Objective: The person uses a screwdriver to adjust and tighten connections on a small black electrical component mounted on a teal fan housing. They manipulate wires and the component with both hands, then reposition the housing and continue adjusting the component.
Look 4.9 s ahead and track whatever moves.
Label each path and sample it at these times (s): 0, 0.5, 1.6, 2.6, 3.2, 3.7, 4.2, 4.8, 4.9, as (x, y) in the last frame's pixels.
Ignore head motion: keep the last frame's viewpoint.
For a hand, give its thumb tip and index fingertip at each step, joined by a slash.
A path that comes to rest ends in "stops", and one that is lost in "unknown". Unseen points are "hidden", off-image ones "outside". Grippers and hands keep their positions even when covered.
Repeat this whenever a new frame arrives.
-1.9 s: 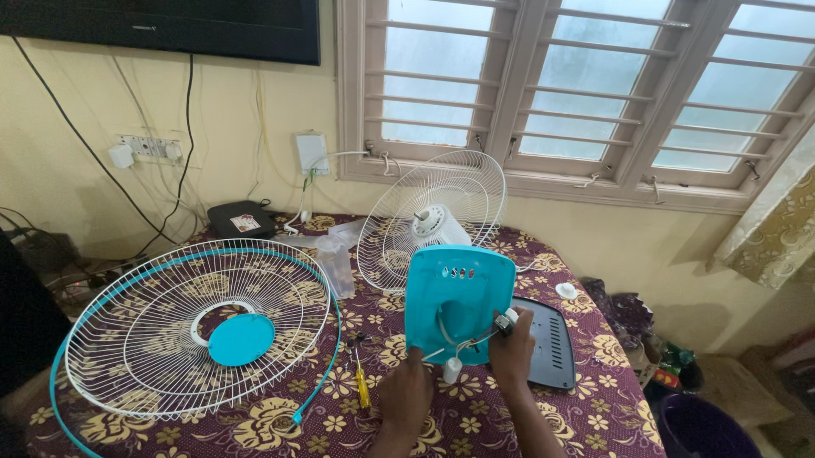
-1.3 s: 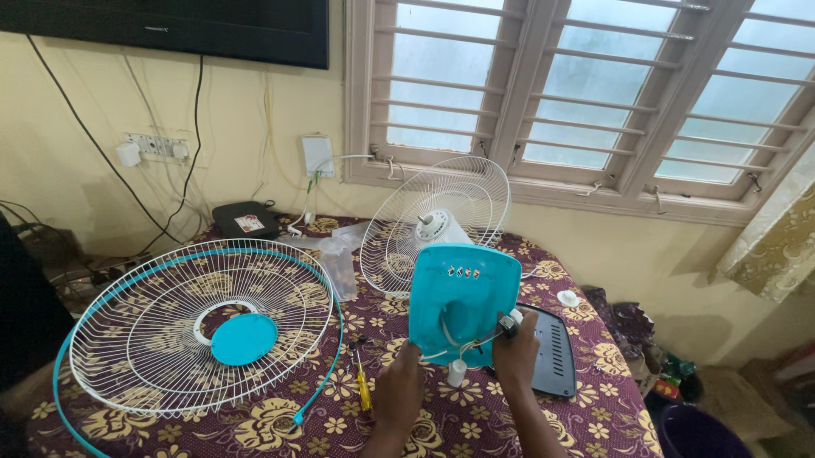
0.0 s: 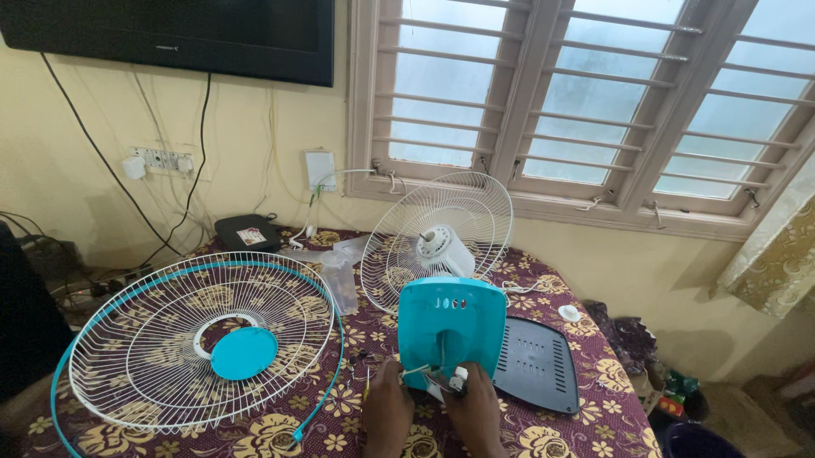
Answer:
black switch block with white buttons: (458, 380) (434, 398) (400, 396) (372, 394) (379, 395) (376, 398) stops
white cylindrical capacitor: (436, 391) hidden hidden (394, 411) (395, 422) (401, 422) (408, 423) hidden hidden
left hand: (399, 386)/(399, 372) (393, 393)/(390, 365) (375, 400)/(370, 379) (363, 403)/(362, 379) (369, 397)/(374, 378) (366, 411)/(371, 379) (354, 406)/(359, 386) (430, 400)/(417, 362) (446, 402)/(428, 359)
right hand: (442, 385)/(457, 368) (428, 410)/(436, 382) (388, 404)/(406, 383) (387, 416)/(395, 401) (407, 433)/(402, 409) (405, 443)/(409, 411) (411, 438)/(412, 402) (487, 400)/(492, 391) (489, 398)/(494, 394)

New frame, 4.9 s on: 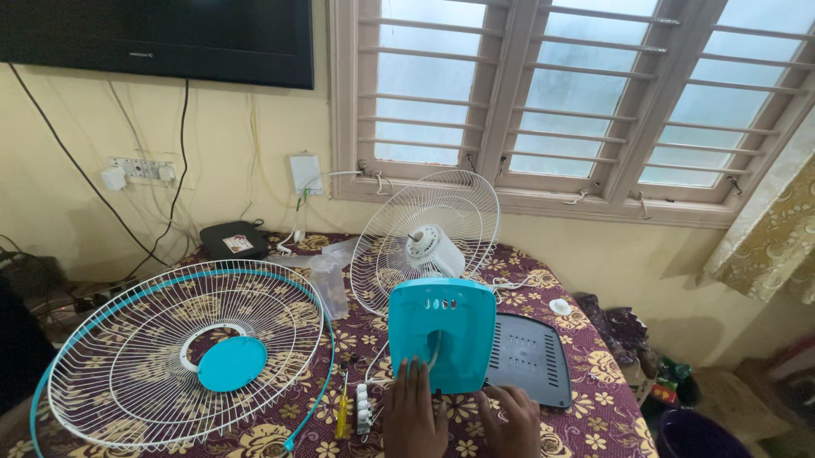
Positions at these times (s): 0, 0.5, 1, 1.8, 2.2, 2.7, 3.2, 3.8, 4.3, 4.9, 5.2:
black switch block with white buttons: (363, 410) (363, 410) (363, 410) (363, 410) (363, 410) (363, 410) (363, 410) (358, 402) (361, 405) (380, 417) (397, 430)
white cylindrical capacitor: hidden hidden hidden hidden hidden (408, 422) (410, 419) (405, 425) (409, 428) (430, 430) (453, 429)
left hand: (439, 404)/(420, 361) (434, 406)/(424, 393) (435, 411)/(419, 395) (435, 409)/(417, 391) (437, 406)/(423, 389) (388, 385)/(377, 362) (373, 410)/(349, 365) (370, 421)/(354, 369) (376, 423)/(358, 378) (394, 435)/(375, 386) (416, 443)/(390, 396)
right hand: (482, 398)/(487, 393) (475, 402)/(479, 395) (487, 397)/(493, 391) (509, 397)/(518, 377) (512, 395)/(512, 388) (510, 394)/(521, 377) (401, 426)/(413, 396) (393, 434)/(404, 405) (391, 440)/(402, 405) (419, 440)/(421, 409) (441, 441)/(440, 407)

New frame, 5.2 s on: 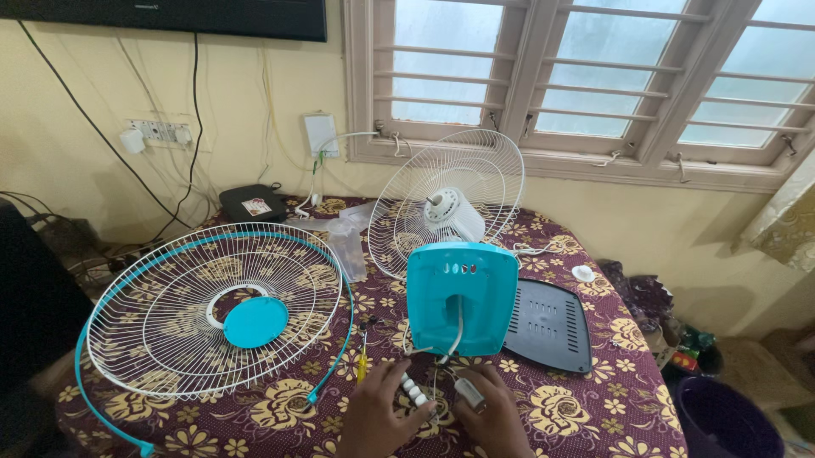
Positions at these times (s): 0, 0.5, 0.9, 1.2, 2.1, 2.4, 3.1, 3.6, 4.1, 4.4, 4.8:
black switch block with white buttons: (414, 391) (445, 400) (453, 400) (445, 403) (453, 402) (456, 401) (456, 401) (456, 401) (456, 401) (454, 403) (443, 356)
white cylindrical capacitor: (469, 392) (482, 396) hidden hidden hidden hidden hidden (488, 400) (488, 400) (485, 395) (482, 387)
left hand: (432, 404)/(406, 359) (469, 408)/(437, 379) (479, 414)/(442, 373) (420, 345)/(413, 333) (412, 327)/(409, 338) (410, 324)/(411, 333) (411, 326)/(410, 337) (412, 328)/(410, 335) (448, 366)/(437, 358) (455, 427)/(459, 382) (457, 366)/(446, 357)
right hand: (457, 403)/(456, 371) (473, 400)/(475, 378) (475, 424)/(467, 368) (441, 395)/(460, 361) (433, 361)/(429, 360) (445, 360)/(443, 360) (464, 358)/(461, 359) (461, 356)/(461, 354) (499, 357)/(502, 358) (485, 398)/(494, 374) (474, 394)/(477, 371)

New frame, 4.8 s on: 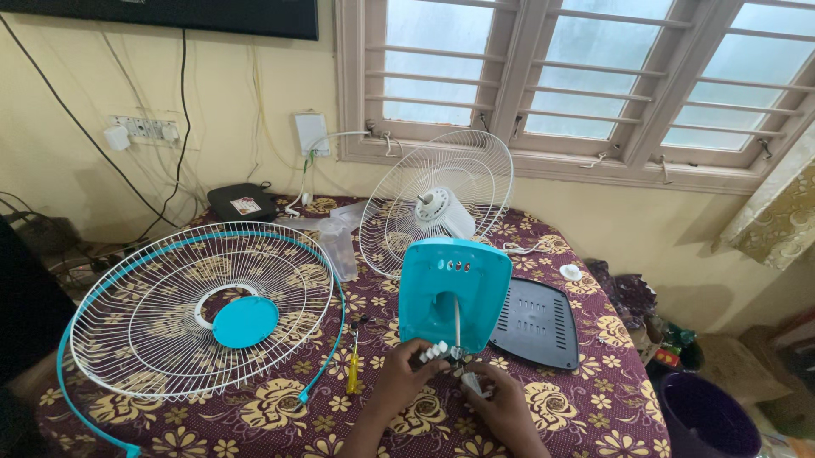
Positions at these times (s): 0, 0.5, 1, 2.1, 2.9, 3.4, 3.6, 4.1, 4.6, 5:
black switch block with white buttons: (434, 354) (411, 334) (399, 328) (409, 314) (441, 292) (448, 293) (451, 294) (450, 291) (458, 289) (459, 284)
white cylindrical capacitor: (472, 384) (463, 345) hidden (451, 338) stops
left hand: (448, 363)/(437, 355) (420, 332)/(421, 339) (398, 325)/(404, 331) (412, 311)/(415, 321) (445, 291)/(443, 295) (446, 301)/(447, 287) (449, 301)/(447, 282) (453, 306)/(439, 276) (433, 294)/(432, 289) (426, 286)/(419, 275)
right hand: (465, 391)/(468, 368) (456, 348)/(464, 330) (443, 350)/(440, 330) (446, 343)/(455, 325) (451, 341)/(456, 329) (456, 341)/(457, 324) (469, 326)/(477, 309) (470, 308)/(475, 298) (478, 305)/(483, 297) (476, 300)/(480, 291)

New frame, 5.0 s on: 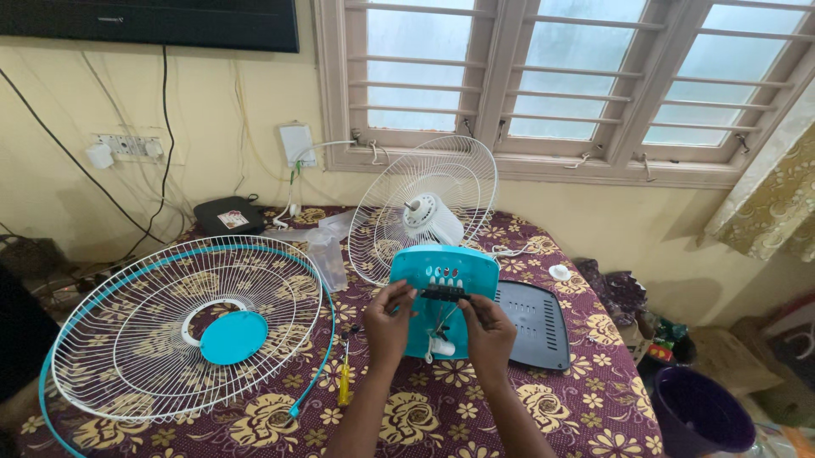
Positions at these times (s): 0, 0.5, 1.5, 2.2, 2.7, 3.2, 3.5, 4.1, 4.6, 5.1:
black switch block with white buttons: (443, 290) (440, 284) (438, 280) stops
left hand: (413, 293)/(407, 281) (414, 286)/(411, 276) (417, 286)/(412, 275) (417, 283)/(411, 274) (415, 283)/(410, 277) (414, 280)/(410, 275) (413, 280)/(409, 274) (412, 279)/(409, 274) (411, 279)/(409, 273) (412, 307)/(406, 299)
right hand: (463, 305)/(467, 296) (461, 297)/(466, 289) (458, 291)/(464, 283) (457, 290)/(468, 279) (456, 289)/(466, 280) (455, 288)/(465, 279) stops

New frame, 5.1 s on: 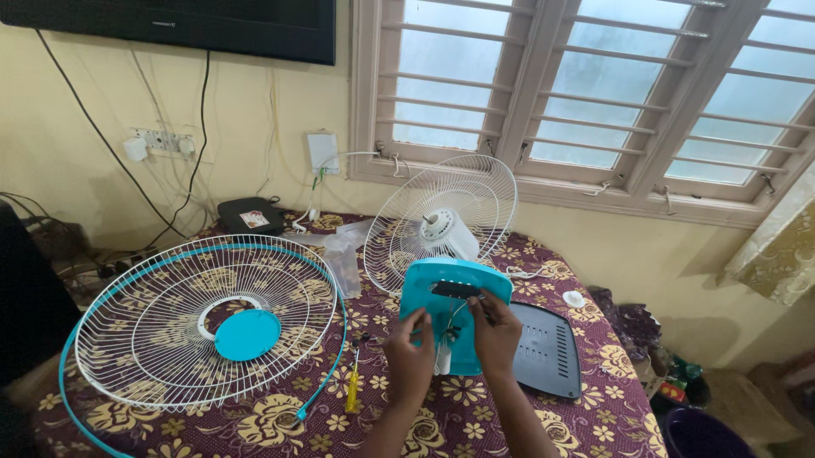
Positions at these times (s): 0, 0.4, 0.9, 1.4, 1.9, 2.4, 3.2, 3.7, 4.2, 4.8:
left hand: (428, 319)/(423, 311) (372, 357)/(370, 350) (333, 383)/(335, 365) (341, 389)/(333, 383) (342, 391)/(335, 386) (342, 389)/(337, 377) (416, 386)/(410, 381) (464, 330)/(457, 327) (463, 321)/(459, 317) (456, 321)/(459, 310)
right hand: (472, 302)/(480, 290) (471, 302)/(480, 291) (472, 302)/(480, 290) (472, 302)/(481, 291) (472, 303)/(480, 291) (471, 303)/(479, 291) (472, 303)/(480, 291) (471, 303)/(479, 291) (473, 311)/(484, 303) (460, 320)/(459, 312)

